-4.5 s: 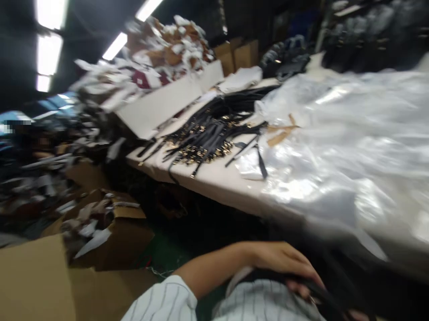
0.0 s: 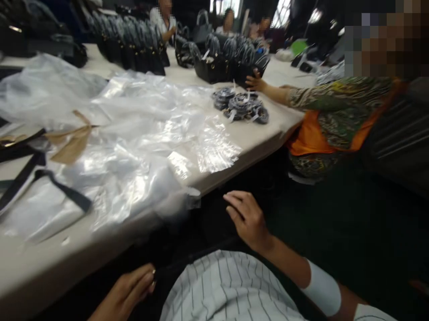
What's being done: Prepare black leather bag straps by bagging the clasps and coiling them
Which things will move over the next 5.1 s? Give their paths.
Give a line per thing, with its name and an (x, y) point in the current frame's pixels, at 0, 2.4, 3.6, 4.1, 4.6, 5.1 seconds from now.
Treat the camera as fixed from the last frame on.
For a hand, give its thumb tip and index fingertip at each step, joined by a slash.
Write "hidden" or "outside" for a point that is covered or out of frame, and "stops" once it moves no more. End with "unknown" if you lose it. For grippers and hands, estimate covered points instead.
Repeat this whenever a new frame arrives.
black leather strap with gold clasps: (194, 256) (207, 241) hidden (199, 222) (207, 226) (222, 247)
left hand: (155, 273)/(148, 291) (207, 234)/(209, 227) unknown
right hand: (229, 208)/(223, 197) (209, 236)/(207, 237) unknown

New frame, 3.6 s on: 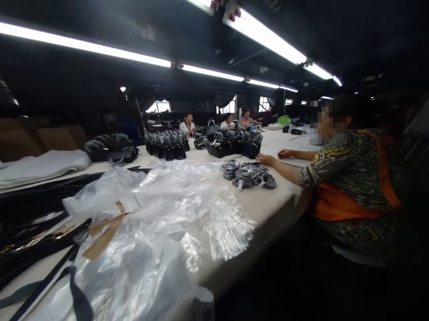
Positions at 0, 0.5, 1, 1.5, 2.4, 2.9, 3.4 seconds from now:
black leather strap with gold clasps: hidden outside outside outside (291, 290) (261, 274) (236, 260)

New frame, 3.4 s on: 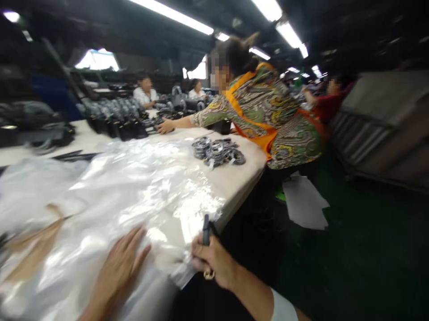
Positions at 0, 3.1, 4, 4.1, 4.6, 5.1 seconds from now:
black leather strap with gold clasps: (206, 239) (232, 278) (236, 272) (237, 271) (241, 273) (243, 275)
small clear plastic clasp bag: (185, 270) hidden (225, 301) (226, 302) (231, 310) (218, 301)
left hand: (149, 250)/(148, 232) (227, 296)/(229, 276) (221, 291)/(225, 282) (224, 293)/(230, 288) (232, 305)/(232, 306) (218, 288)/(218, 301)
right hand: (193, 246)/(197, 254) (219, 304)/(223, 304) (222, 285)/(233, 299) (223, 285)/(231, 298) (229, 281)/(235, 294) (243, 297)/(235, 301)

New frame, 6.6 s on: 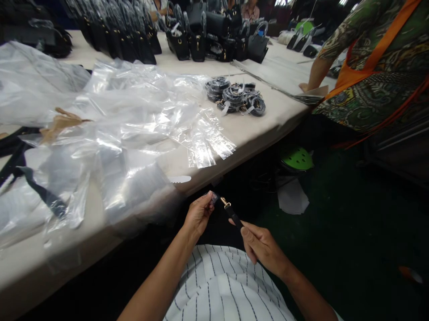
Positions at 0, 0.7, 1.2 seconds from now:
left hand: (214, 192)/(212, 196) (215, 194)/(215, 200) (221, 199)/(222, 202)
right hand: (242, 229)/(231, 220) (236, 228)/(227, 222) (233, 226)/(226, 220)

